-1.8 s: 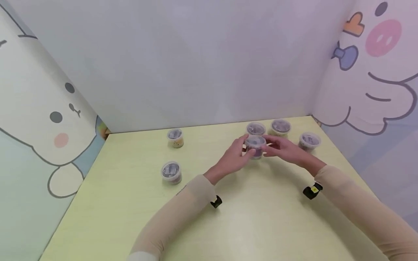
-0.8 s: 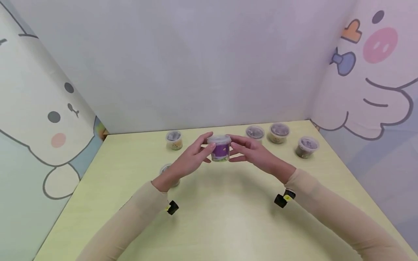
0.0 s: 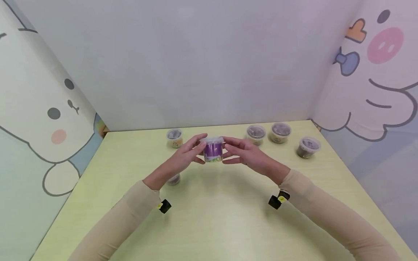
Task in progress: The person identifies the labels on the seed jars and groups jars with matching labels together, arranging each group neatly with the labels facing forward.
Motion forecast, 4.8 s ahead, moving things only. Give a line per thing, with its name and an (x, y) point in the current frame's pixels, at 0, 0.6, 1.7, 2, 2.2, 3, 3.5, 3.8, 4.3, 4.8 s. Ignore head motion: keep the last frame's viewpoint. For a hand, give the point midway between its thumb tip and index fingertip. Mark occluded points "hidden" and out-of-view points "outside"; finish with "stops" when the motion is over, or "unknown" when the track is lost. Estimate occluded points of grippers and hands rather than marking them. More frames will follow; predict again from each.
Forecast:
seed jar with purple label: (213, 149) (215, 152) (212, 153) (207, 153) (206, 153) (205, 157) (200, 159) (197, 162) (194, 168) (191, 171)
left hand: (207, 139) (209, 142) (206, 144) (203, 148) (204, 151) (199, 154) (193, 158) (191, 164) (188, 171) (187, 172)
right hand: (223, 143) (221, 146) (218, 145) (215, 145) (214, 146) (211, 149) (204, 153) (200, 159) (195, 167) (193, 168)

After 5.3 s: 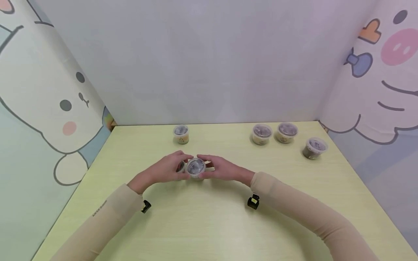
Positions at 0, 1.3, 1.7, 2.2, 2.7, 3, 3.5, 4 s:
seed jar with purple label: (196, 169) (200, 166) (200, 165) (205, 168) stops
left hand: (191, 169) (192, 168) (191, 168) (205, 158) (237, 136) (244, 135) (250, 133) (252, 132)
right hand: (198, 167) (198, 165) (200, 163) (226, 147) (256, 124) (261, 127) (262, 129) (261, 132)

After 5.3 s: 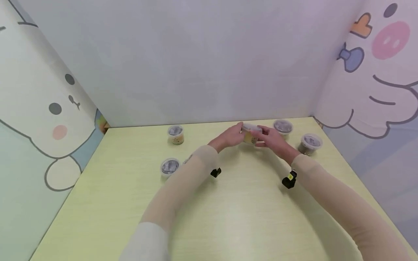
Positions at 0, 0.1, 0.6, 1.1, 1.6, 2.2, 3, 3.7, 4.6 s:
seed jar with yellow label: (251, 133) (250, 133) (237, 134) (227, 138) (226, 141) (224, 142) (221, 139) (220, 139) (215, 139)
left hand: (247, 127) (245, 126) (231, 126) (222, 131) (221, 136) (220, 135) (214, 133) (212, 134) (208, 135)
right hand: (256, 128) (254, 127) (243, 130) (237, 136) (235, 139) (230, 138) (229, 139) (228, 139) (224, 138)

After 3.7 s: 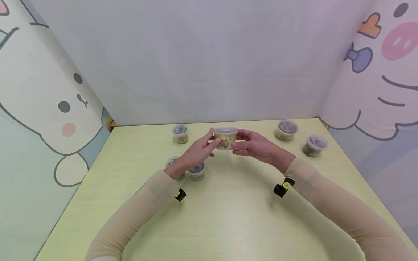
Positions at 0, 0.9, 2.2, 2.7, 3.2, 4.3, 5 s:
seed jar with yellow label: (225, 138) (221, 139) (200, 128) (198, 128) (199, 130) stops
left hand: (217, 133) (212, 134) (195, 131) (192, 130) (193, 133) (195, 132) (195, 138)
right hand: (233, 139) (228, 138) (204, 125) (201, 124) (203, 126) stops

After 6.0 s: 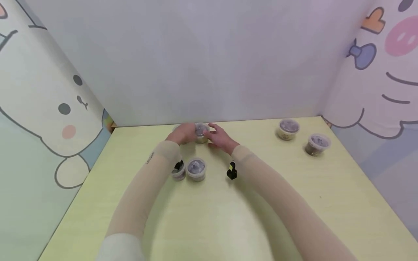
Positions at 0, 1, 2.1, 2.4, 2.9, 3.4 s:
left hand: (194, 138) (240, 127) (283, 132) (284, 132) (281, 132) (275, 131)
right hand: (205, 128) (266, 118) (299, 121) (300, 121) (297, 122) (290, 126)

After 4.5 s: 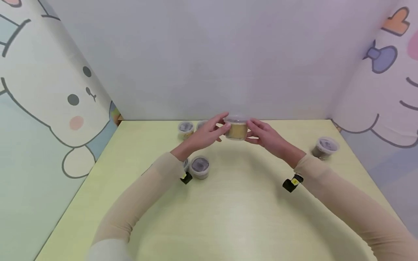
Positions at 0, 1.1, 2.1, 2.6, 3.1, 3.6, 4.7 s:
seed jar with yellow label: (236, 128) (228, 139) (228, 139) (228, 138) (227, 139) (226, 138) (225, 123)
left hand: (230, 119) (222, 133) (222, 131) (221, 132) (220, 132) (219, 132) (220, 120)
right hand: (246, 122) (234, 135) (234, 134) (234, 132) (234, 132) (233, 132) (230, 117)

